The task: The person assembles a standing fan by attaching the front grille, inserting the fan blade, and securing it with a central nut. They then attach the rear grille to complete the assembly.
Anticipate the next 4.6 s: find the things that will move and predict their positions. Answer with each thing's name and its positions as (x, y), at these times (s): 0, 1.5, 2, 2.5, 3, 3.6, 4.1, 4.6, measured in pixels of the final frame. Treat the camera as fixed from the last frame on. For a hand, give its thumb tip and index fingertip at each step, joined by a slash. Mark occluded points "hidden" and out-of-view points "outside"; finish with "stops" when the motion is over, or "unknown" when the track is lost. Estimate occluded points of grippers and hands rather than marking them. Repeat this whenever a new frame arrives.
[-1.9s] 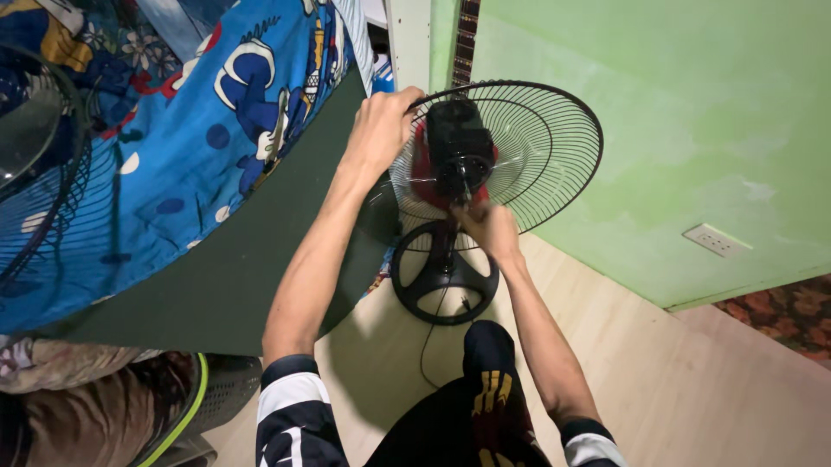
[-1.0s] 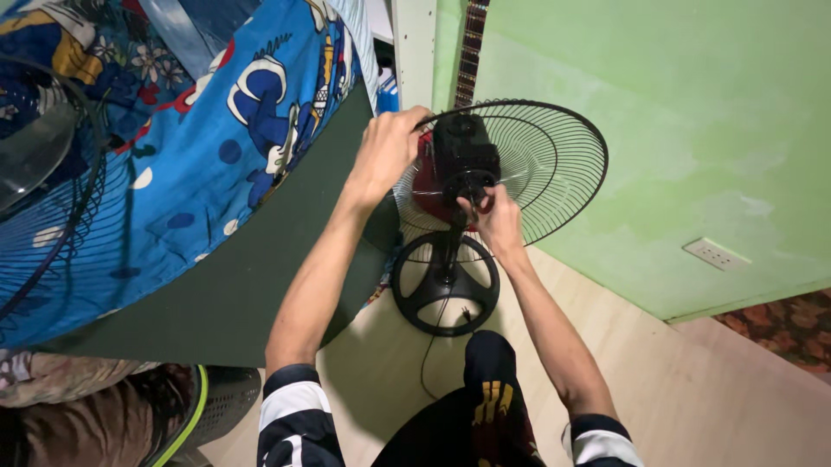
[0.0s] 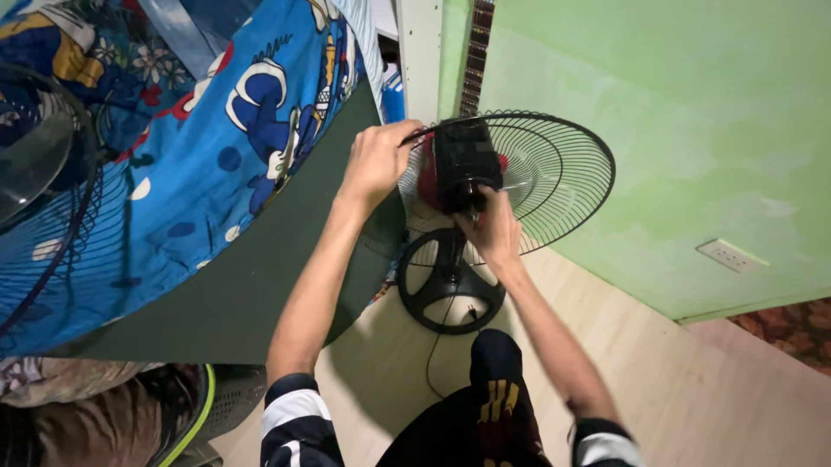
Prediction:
translucent gray fan blade: (23, 162) (23, 162) (23, 162) (23, 162) (23, 162) (6, 285) (24, 229) (169, 54)
black wire rear fan grille: (499, 185) (491, 184) (485, 186) (502, 215) stops
left hand: (408, 139)/(422, 124) (420, 141)/(423, 129) (398, 144)/(411, 125) (357, 152)/(358, 108) outside outside outside outside
right hand: (462, 216)/(485, 189) (468, 213)/(464, 189) (448, 202)/(474, 190) (459, 238)/(464, 188) (108, 288)/(99, 280) outside outside unknown

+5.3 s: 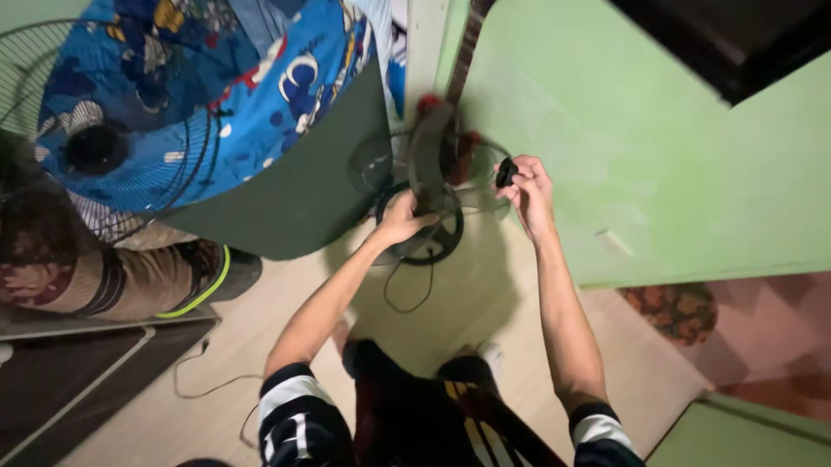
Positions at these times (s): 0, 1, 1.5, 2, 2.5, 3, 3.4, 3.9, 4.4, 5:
translucent gray fan blade: (432, 197) (412, 237) (420, 212) (428, 212) (435, 230) (439, 240) (442, 216) (442, 215) (439, 240) (454, 233)
small black blade cap nut: (506, 173) hidden hidden (468, 251) (459, 262) (449, 264) (455, 247) (457, 245) (448, 263) (465, 254)
left hand: (438, 218)/(439, 192) (404, 251)/(410, 228) (415, 246)/(417, 228) (422, 246)/(425, 227) (423, 260)/(432, 243) (423, 272)/(432, 257) (424, 246)/(432, 229) (422, 246)/(431, 230) (426, 271)/(432, 253) (368, 229)/(371, 224)
right hand: (518, 176)/(516, 156) (440, 209)/(443, 207) (442, 212)/(448, 211) (453, 248)/(455, 244) (442, 265)/(451, 250) (436, 271)/(437, 258) (440, 251)/(445, 234) (441, 249)/(444, 233) (434, 269)/(437, 257) (447, 256)/(455, 249)

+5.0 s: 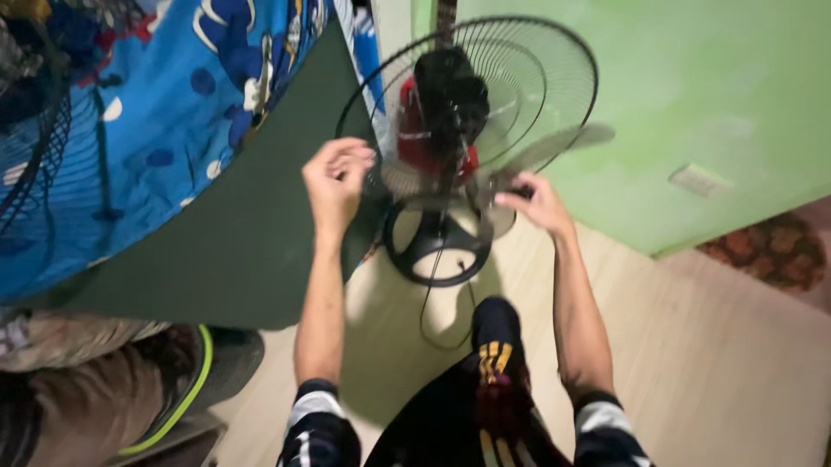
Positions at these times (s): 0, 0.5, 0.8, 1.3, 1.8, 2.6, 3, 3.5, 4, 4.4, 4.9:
translucent gray fan blade: (491, 195) (474, 174) (493, 173) (485, 182) (470, 184) stops
small black blade cap nut: (522, 192) (510, 182) (528, 181) (524, 188) (504, 187) (501, 179) (504, 176) (506, 170) (504, 175) stops
left hand: (358, 160)/(360, 153) (452, 199)/(455, 173) (456, 184)/(463, 168) (447, 172)/(460, 165) (463, 163)/(474, 169) (462, 186)/(472, 166) (467, 184)/(483, 174) (469, 179)/(479, 179) (461, 171)/(479, 171) (461, 168)/(484, 167) (466, 164)/(481, 170)
right hand: (496, 202)/(505, 190) (492, 185)/(491, 176) (511, 182)/(506, 171) (507, 190)/(514, 180) (488, 192)/(493, 184) (484, 184)/(487, 175) (483, 186)/(486, 172) (482, 186)/(481, 161) stops

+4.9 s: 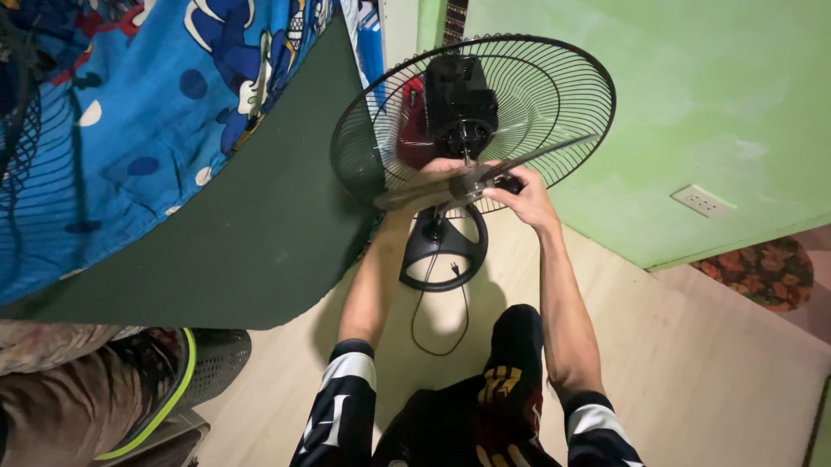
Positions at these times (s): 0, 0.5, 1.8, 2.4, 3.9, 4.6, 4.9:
left hand: (466, 168)/(481, 175) (460, 180)/(477, 176) (466, 191)/(469, 155) (465, 191)/(473, 157) (465, 182)/(470, 170) (451, 178)/(471, 163) (461, 165)/(478, 161)

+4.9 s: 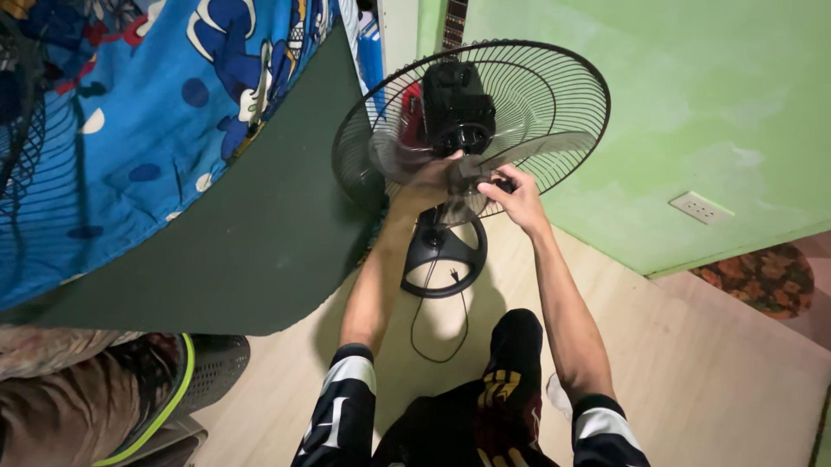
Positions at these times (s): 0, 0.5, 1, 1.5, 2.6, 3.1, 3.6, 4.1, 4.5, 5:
translucent gray fan blade: (466, 176) (461, 179) (462, 181) (475, 183) (483, 185) (476, 186) (470, 184) (470, 182) (488, 201) (518, 197)
small black blade cap nut: (503, 185) (499, 189) (503, 186) (515, 188) (518, 195) (514, 194) (510, 187) (511, 186) (516, 234) (514, 235)
left hand: (464, 170)/(481, 166) (461, 179)/(471, 167) (451, 184)/(468, 165) (459, 183)/(462, 159) (461, 186)/(474, 184) (458, 190)/(473, 177) (464, 198)/(472, 179) (462, 181)/(474, 176) stops
right hand: (482, 187)/(484, 179) (476, 194)/(482, 187) (478, 195)/(491, 183) (490, 193)/(498, 180) (500, 190)/(501, 184) (493, 193)/(498, 182) (485, 193)/(491, 175) (487, 190)/(494, 173) (506, 210)/(501, 199) (527, 210)/(520, 213)

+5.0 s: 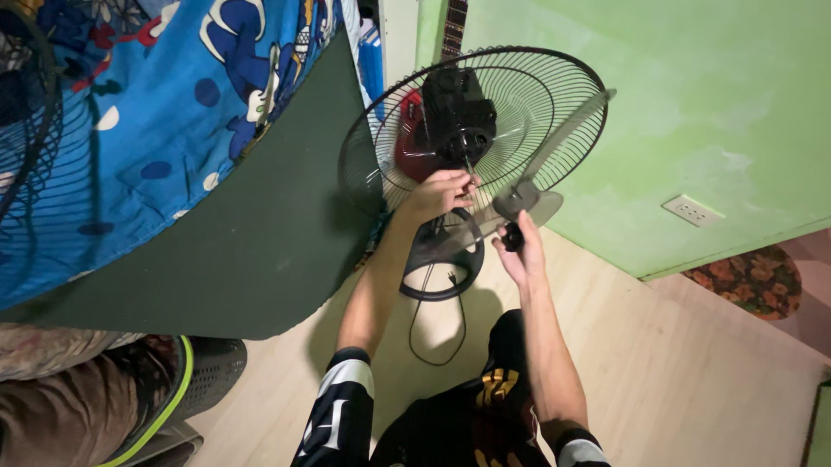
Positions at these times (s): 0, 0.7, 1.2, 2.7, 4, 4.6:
translucent gray fan blade: (515, 200) (505, 200) (472, 232) (469, 177) (479, 189) (477, 189)
small black blade cap nut: (512, 237) (486, 253) (516, 241) (506, 182) (524, 187) (520, 188)
left hand: (464, 178)/(476, 180) (479, 216)/(487, 197) (465, 241)/(470, 226) (464, 193)/(477, 170) (467, 176)/(470, 179) (468, 176)/(478, 181)
right hand: (524, 212)/(518, 215) (498, 230)/(484, 230) (489, 250)/(500, 219) (480, 195)/(487, 166) (496, 203)/(500, 171) (492, 202)/(499, 172)

